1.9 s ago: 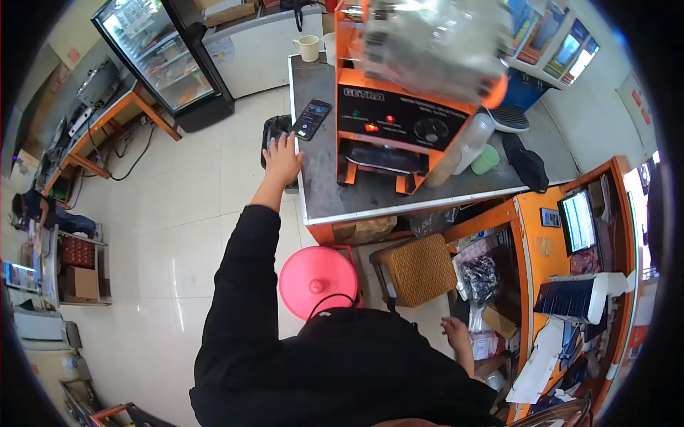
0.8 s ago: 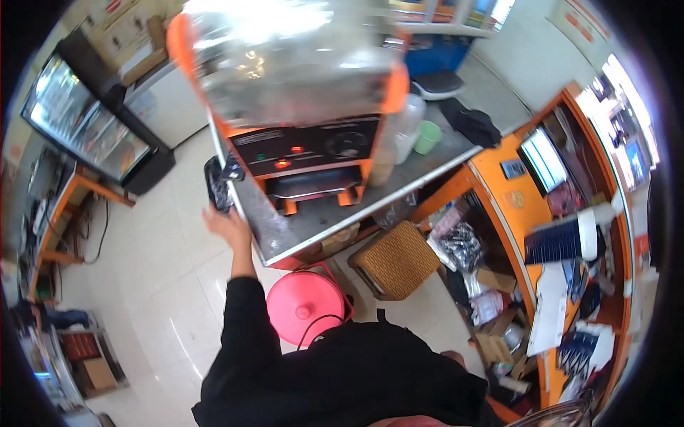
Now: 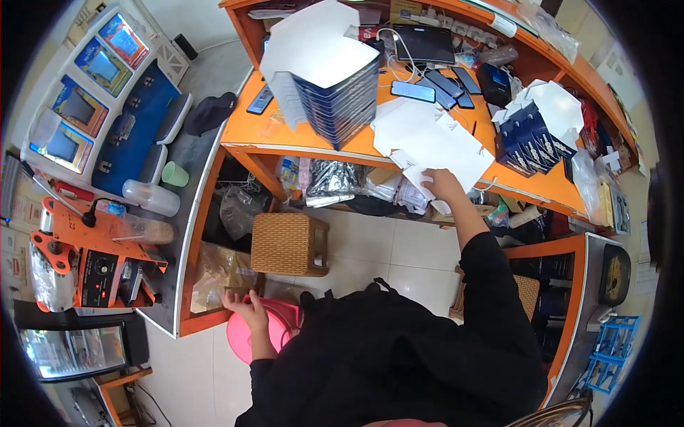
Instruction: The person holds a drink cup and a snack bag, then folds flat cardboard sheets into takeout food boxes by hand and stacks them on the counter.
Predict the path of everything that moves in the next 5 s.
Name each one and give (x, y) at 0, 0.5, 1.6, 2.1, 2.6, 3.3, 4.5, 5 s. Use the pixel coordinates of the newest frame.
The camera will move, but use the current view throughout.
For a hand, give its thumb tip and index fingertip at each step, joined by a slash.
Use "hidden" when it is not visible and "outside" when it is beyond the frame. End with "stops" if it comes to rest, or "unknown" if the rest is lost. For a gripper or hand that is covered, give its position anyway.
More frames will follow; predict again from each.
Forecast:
white and navy cardboard takeout box: (433, 144) (437, 146) (431, 131) (435, 135) (421, 104) (422, 99) (426, 124) (414, 160)
left hand: (251, 293)/(225, 290) (310, 249)/(292, 230) (425, 147)/(426, 156) (422, 157)/(427, 162) (428, 109)/(439, 115) (438, 144)/(446, 153) (414, 157)/(425, 148) (394, 117)/(394, 116)
right hand: (421, 188)/(425, 175) (423, 189)/(426, 175) (468, 156)/(473, 157) (478, 137)/(499, 133) (425, 151)/(430, 126) (442, 147)/(455, 133) (429, 151)/(450, 156) (434, 182)/(457, 172)

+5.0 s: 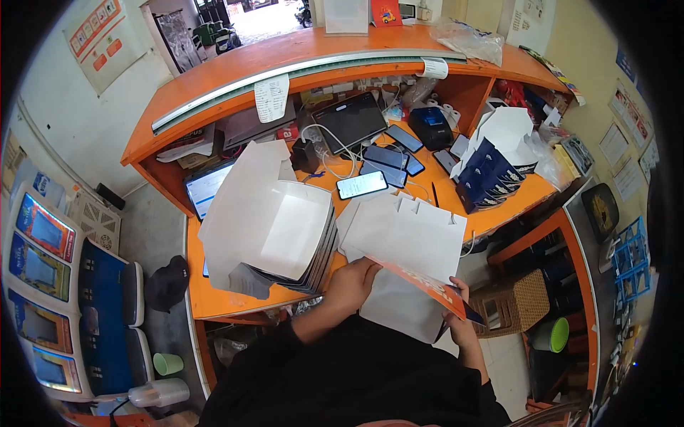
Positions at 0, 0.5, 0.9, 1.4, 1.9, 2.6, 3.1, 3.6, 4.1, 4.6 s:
white and navy cardboard takeout box: (411, 297) (414, 303) (426, 264) (376, 224) (240, 235) (262, 203) (269, 208) (253, 225) (269, 225) (268, 223)
left hand: (377, 268)/(375, 263) (379, 292)/(371, 281) (397, 321)/(382, 245) (396, 287)/(315, 242) (296, 286)/(284, 274) (296, 283)/(289, 280) (297, 284)/(293, 281) (304, 286)/(291, 285) (208, 320)/(179, 333) (182, 407)/outside
right hand: (440, 311)/(453, 281) (450, 309)/(451, 286) (500, 293)/(467, 254) (365, 319)/(360, 271) (258, 286)/(255, 268) (261, 260)/(266, 252) (273, 261)/(285, 262) (266, 213)/(268, 198) (304, 184)/(301, 167) (347, 162)/(344, 141)

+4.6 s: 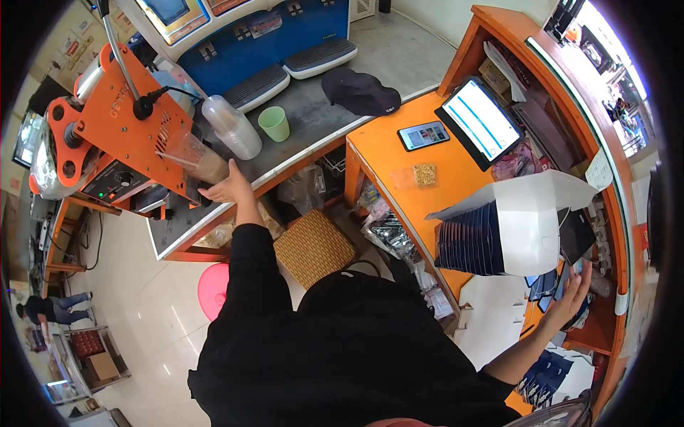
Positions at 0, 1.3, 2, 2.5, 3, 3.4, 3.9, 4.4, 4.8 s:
clear drink cup with plastic bag liner: (200, 160) (442, 273) (442, 293) (467, 298) (447, 277) (441, 267) (428, 253) hidden hidden
white drinking straw: (176, 159) (458, 308) (379, 350) (383, 343) (387, 340) (389, 344) (431, 354) (407, 335) (419, 351)
left hand: (232, 159)/(198, 187) (430, 261)/(429, 212) (445, 246)/(439, 210) (459, 254)/(456, 230) (439, 212)/(427, 179) (434, 220)/(432, 193) (418, 209)/(415, 184) unknown
right hand: (582, 277)/(589, 263) (503, 423)/(522, 379) outside outside outside outside outside outside outside

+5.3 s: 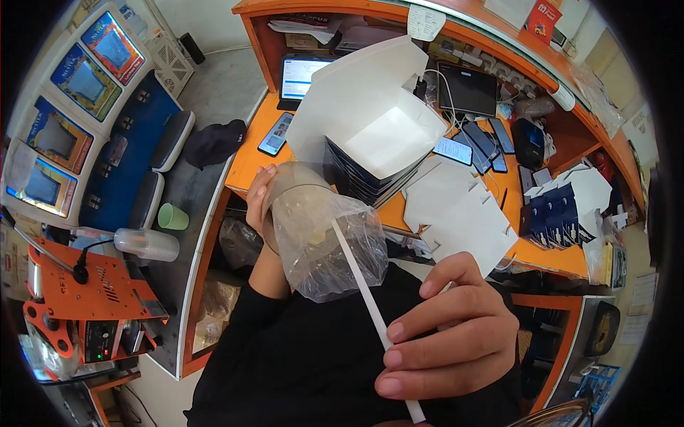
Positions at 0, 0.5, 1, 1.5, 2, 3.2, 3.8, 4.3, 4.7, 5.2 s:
white drinking straw: (373, 310) (357, 316) (358, 312) (360, 310) (363, 317) (367, 311) (367, 318) (367, 316) (359, 316) (357, 315)
right hand: (381, 384)/(378, 390) (389, 404)/(379, 403) (403, 384)/(375, 400) (407, 380)/(379, 395) (393, 409)/(381, 399) (401, 399)/(390, 387) (406, 383)/(384, 394) (394, 410)/(384, 397) (397, 402)/(383, 395) (392, 411)/(380, 400)

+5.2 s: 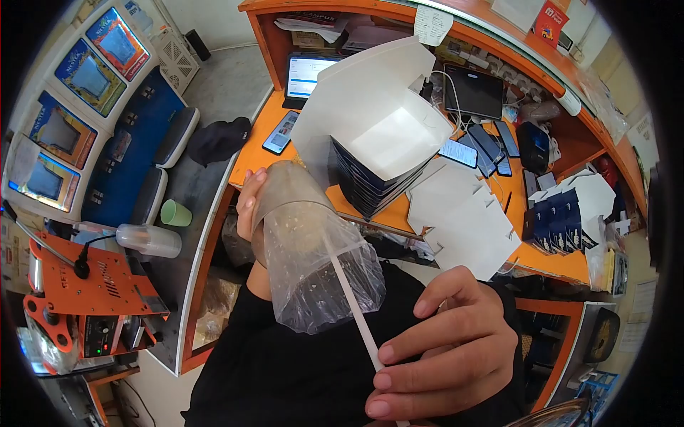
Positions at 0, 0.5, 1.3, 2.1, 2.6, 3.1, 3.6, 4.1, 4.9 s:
clear drink cup with plastic bag liner: hidden hidden hidden hidden hidden (227, 281) (148, 272) (140, 271) (147, 270)
white drinking straw: (360, 320) (360, 322) (394, 354) (447, 376) (435, 374) (274, 296) (141, 264) hidden hidden
right hand: (392, 417)/(380, 406) (397, 413)/(382, 401) (433, 419)/(424, 418) (486, 411)/(475, 425) (473, 413)/(466, 419) (420, 354)/(488, 280) (510, 178)/(525, 145) (508, 180)/(519, 160) (449, 278)/(456, 262)

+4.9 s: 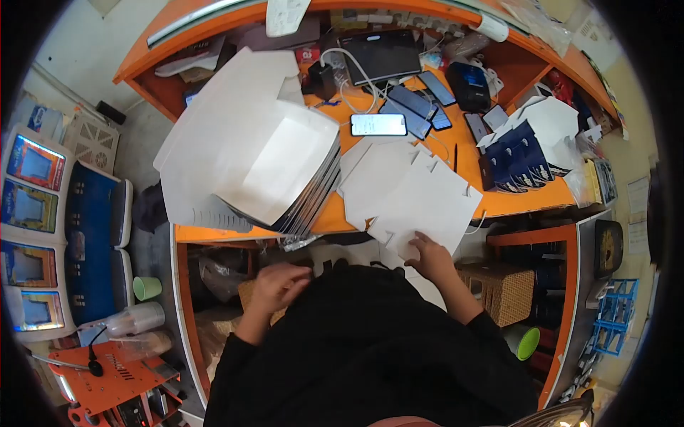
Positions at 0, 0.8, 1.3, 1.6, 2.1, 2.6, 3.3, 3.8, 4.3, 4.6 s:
white and navy cardboard takeout box: (411, 200) (414, 201) (424, 215) (414, 230) (440, 219) (417, 215) (429, 198) (421, 233) (409, 211) (420, 255)
left hand: (305, 281)/(305, 270) (409, 248)/(404, 243) (421, 214)/(422, 217) (429, 227)/(431, 230) (425, 257)/(432, 250) (430, 225)/(442, 227) (424, 251)/(428, 252) (401, 267)/(400, 262) (414, 277)/(417, 257) (402, 229)/(405, 200)
right hand: (410, 262)/(412, 243) (420, 249)/(419, 246) (465, 250)/(474, 241) (449, 237)/(452, 234) (532, 255)/(533, 233) (444, 315)/(451, 267) (449, 264)/(463, 239) (426, 257)/(429, 250) (435, 262)/(454, 248) (440, 278)/(454, 256)

